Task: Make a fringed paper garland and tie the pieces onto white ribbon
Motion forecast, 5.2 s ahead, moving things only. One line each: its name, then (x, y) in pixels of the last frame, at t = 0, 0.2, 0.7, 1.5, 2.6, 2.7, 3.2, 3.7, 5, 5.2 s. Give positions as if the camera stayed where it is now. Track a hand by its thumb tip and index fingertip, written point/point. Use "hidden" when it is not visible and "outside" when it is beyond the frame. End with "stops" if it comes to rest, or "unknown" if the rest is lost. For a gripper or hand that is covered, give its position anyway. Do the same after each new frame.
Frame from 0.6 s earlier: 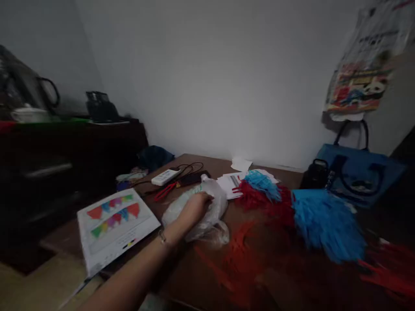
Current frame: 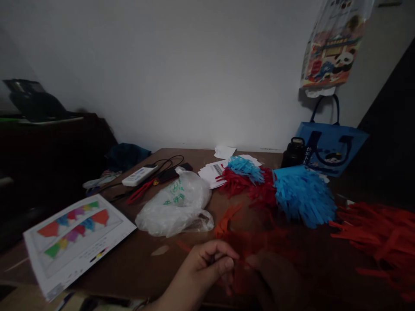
orange fringed paper sheet: hidden hidden hidden hidden hidden hidden hidden hidden (265, 214) (258, 253)
orange fringed paper sheet: (242, 251) (242, 250) (241, 251) (242, 250) (242, 249) (242, 249) (240, 250) (239, 243) (243, 181) (243, 181)
left hand: (236, 259)/(235, 262) (237, 259)/(236, 264) (241, 265)/(238, 275) (240, 266)/(238, 280) (241, 267)/(237, 279) (240, 266)/(238, 278) (231, 264)/(232, 276) (219, 244)/(223, 251) (264, 235)/(263, 237) (244, 281)/(236, 285)
right hand: (254, 279)/(248, 267) (255, 273)/(247, 266) (252, 270)/(251, 282) (249, 275)/(248, 284) (246, 273)/(246, 287) (243, 276)/(245, 289) (242, 273)/(239, 274) (260, 258)/(254, 257) (273, 230)/(267, 229) (269, 270)/(262, 279)

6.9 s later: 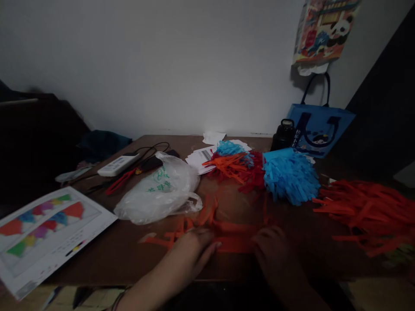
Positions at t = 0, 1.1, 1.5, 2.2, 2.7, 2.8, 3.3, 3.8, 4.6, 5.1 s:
orange fringed paper sheet: (230, 238) (236, 240) (235, 241) (229, 238) (232, 245) (233, 244) (237, 244) (239, 242) (228, 246) (233, 250)
left hand: (216, 240)/(214, 253) (229, 254)/(230, 252) (215, 244)/(216, 250) (213, 230)/(213, 229) (224, 248)/(223, 256) (223, 248)/(222, 255) (216, 244)/(218, 245) (221, 245)/(221, 250) (221, 251)/(227, 250) (219, 248)/(224, 252)
right hand: (259, 238)/(251, 244) (246, 251)/(238, 252) (257, 238)/(254, 249) (241, 239)/(239, 250) (240, 242)/(241, 254) (244, 241)/(243, 252) (256, 234)/(255, 240) (257, 233)/(256, 239) (235, 239)/(235, 251) (250, 247)/(243, 253)

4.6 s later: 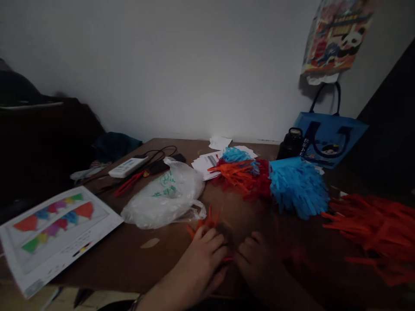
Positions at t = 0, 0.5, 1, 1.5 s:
orange fringed paper sheet: (231, 258) (237, 263) (236, 263) (242, 257)
left hand: (224, 263)/(230, 262) (222, 260)/(227, 265) (215, 259)/(220, 270) (226, 264)/(225, 268)
right hand: (239, 252)/(238, 264) (254, 261)/(247, 267) (262, 256)/(257, 267) (267, 254)/(261, 262)

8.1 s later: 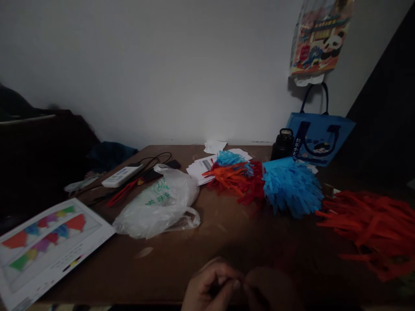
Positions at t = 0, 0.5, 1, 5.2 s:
right hand: (248, 286)/(249, 296) (244, 284)/(241, 277) (251, 291)/(241, 284) (305, 280)/(304, 253)

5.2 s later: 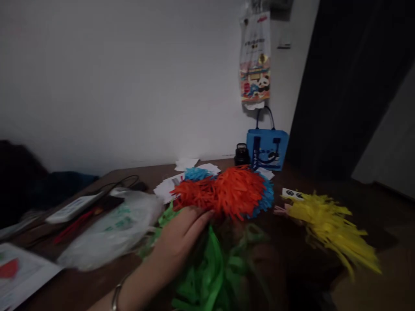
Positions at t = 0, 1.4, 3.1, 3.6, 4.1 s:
stack of green fringed paper: (207, 268) (169, 262) (196, 265) hidden hidden
green fringed paper sheet: hidden hidden hidden (259, 244) (240, 234)
left hand: (199, 223)/(213, 213) (164, 275)/(177, 263) unknown
right hand: (228, 263)/(230, 242) (205, 259)/(199, 266) (240, 225)/(236, 230) (267, 215)/(262, 217) (260, 231)/(254, 235)

